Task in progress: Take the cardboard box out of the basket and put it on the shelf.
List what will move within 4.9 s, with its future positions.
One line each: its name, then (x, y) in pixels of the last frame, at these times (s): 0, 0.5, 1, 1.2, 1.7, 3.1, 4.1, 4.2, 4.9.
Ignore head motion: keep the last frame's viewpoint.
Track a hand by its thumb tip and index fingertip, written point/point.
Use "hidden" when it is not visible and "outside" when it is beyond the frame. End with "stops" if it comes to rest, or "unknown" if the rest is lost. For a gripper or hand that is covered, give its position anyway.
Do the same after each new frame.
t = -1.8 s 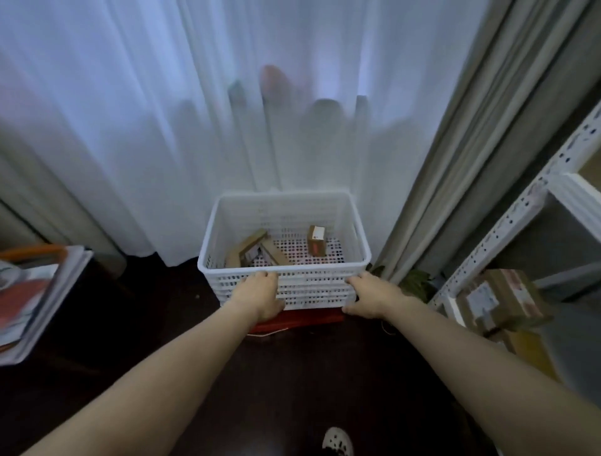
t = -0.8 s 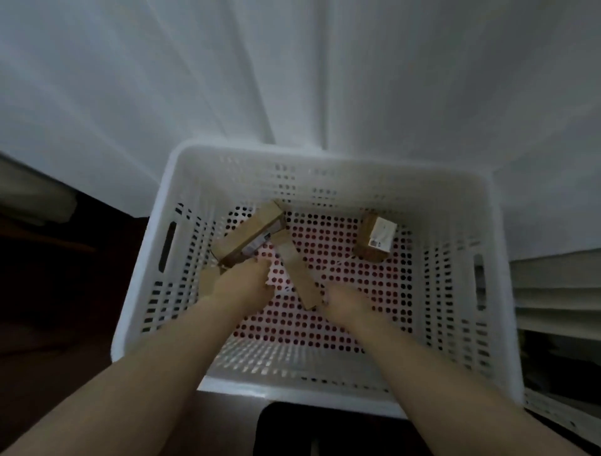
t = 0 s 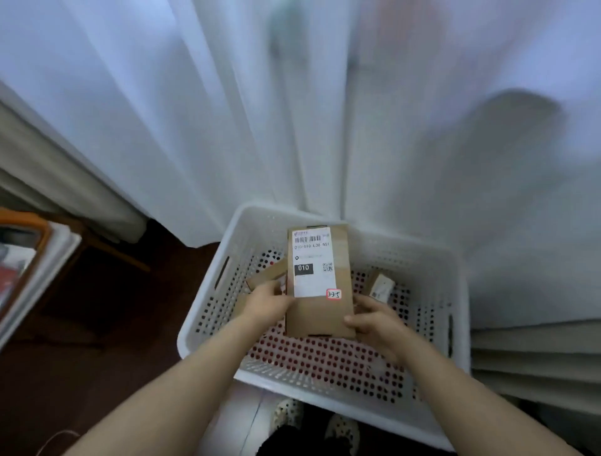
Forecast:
flat cardboard box with 010 label: (319, 280) (411, 269) outside outside hidden hidden outside outside hidden
left hand: (294, 297)/(293, 282) (366, 297)/(374, 287) outside outside unknown
right hand: (343, 325)/(339, 301) (432, 376)/(440, 330) outside outside unknown

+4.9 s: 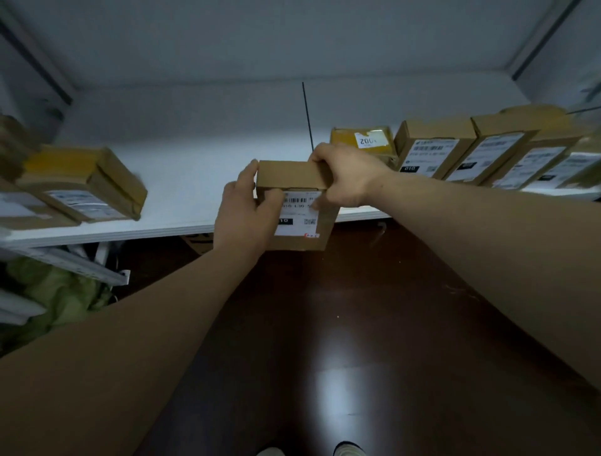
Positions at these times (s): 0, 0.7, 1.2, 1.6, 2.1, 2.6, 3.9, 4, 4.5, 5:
flat cardboard box with 010 label: (297, 205) (295, 171) (297, 166) stops
left hand: (275, 185)/(254, 153) (273, 168)/(262, 127) (273, 159)/(265, 120) (279, 166)/(252, 112) (121, 305)/(72, 244) unknown
right hand: (308, 202)/(307, 162) (306, 171)/(304, 133) (309, 161)/(306, 127) (307, 171)/(305, 105) (169, 316)/(151, 230) outside unknown

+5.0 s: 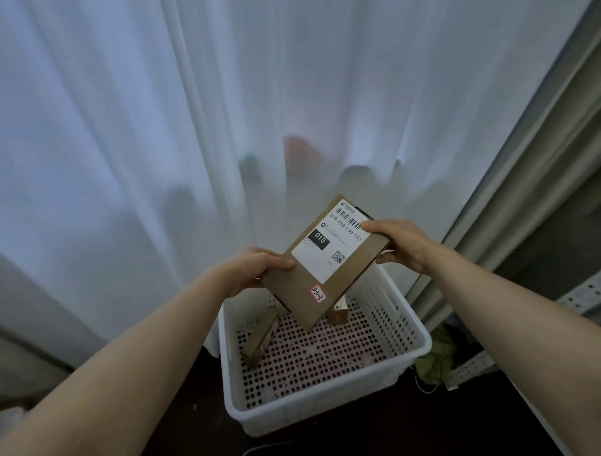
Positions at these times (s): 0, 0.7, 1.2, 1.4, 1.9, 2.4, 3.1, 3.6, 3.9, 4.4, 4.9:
flat cardboard box with 010 label: (326, 261) (468, 384) outside outside outside outside outside outside outside outside outside
left hand: (293, 267)/(289, 264) (475, 355)/(470, 347) outside outside outside outside outside outside outside outside outside
right hand: (360, 227)/(358, 232) (523, 369)/(522, 362) outside outside outside outside outside outside outside outside outside

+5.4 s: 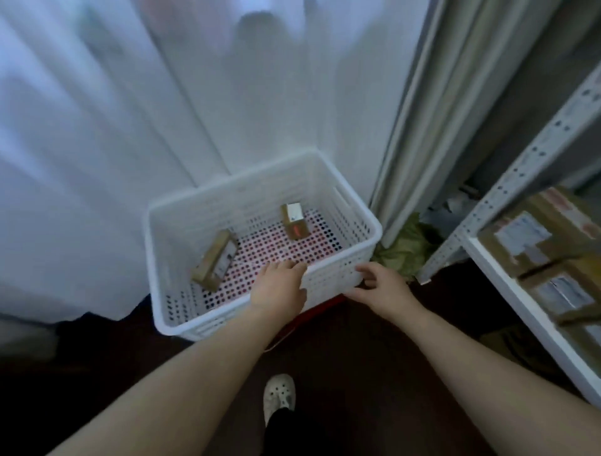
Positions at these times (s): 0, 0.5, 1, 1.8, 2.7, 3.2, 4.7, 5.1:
flat cardboard box with 010 label: (216, 260) (216, 260) (220, 251) (238, 191) (364, 128) (503, 236) outside outside
left hand: (306, 284)/(306, 260) (194, 265)/(199, 262) (209, 264)/(202, 260) (210, 194)/(216, 195) (295, 130)/(311, 104) (547, 147)/(579, 56) outside outside
right hand: (343, 292)/(354, 267) (224, 248)/(226, 239) (234, 252)/(236, 248) (242, 171)/(242, 182) (373, 153)/(446, 120) (524, 217)/(551, 160) outside outside

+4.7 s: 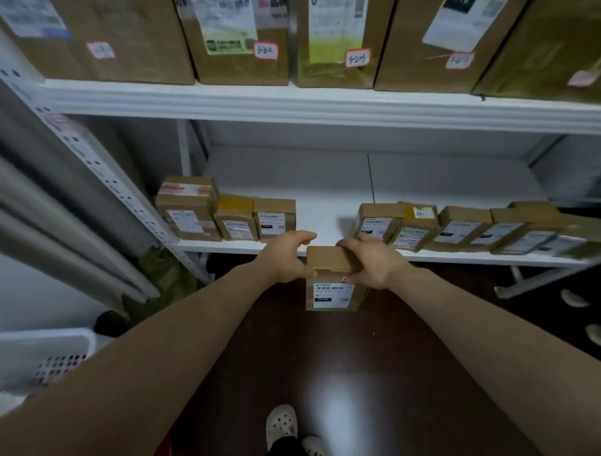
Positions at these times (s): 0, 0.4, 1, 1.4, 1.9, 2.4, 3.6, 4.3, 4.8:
flat cardboard box with 010 label: (333, 278) (323, 237) (317, 225) (314, 225) (315, 224) (314, 221) (305, 245) stops
small cardboard box with white label: (26, 404) (26, 404) (26, 404) (26, 404) (26, 404) (26, 404) (26, 404) (26, 404) (7, 431)
left hand: (317, 273)/(314, 231) (291, 236)/(297, 214) (288, 224)/(292, 200) (304, 219)/(309, 193) (302, 219)/(310, 200) (298, 212)/(308, 194) (56, 449)/(28, 429) outside unknown
right hand: (342, 279)/(337, 240) (334, 239)/(333, 215) (324, 227)/(324, 207) (320, 227)/(319, 203) (324, 222)/(320, 200) (323, 219)/(320, 197) (93, 402)/(76, 368) outside unknown

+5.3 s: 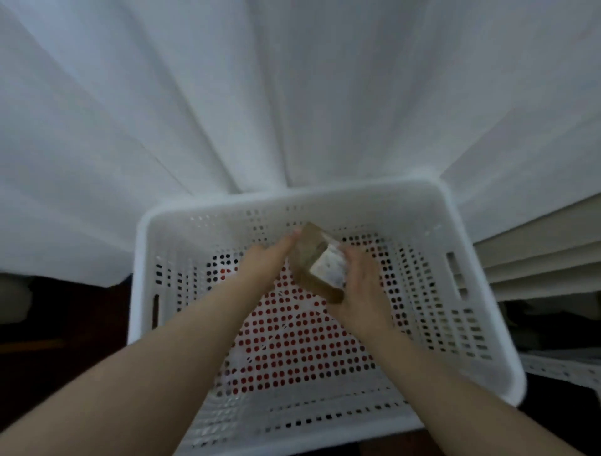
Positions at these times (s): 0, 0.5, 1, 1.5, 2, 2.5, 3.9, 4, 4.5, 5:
small cardboard box with white label: (319, 262) (433, 247) hidden hidden hidden hidden hidden hidden hidden hidden

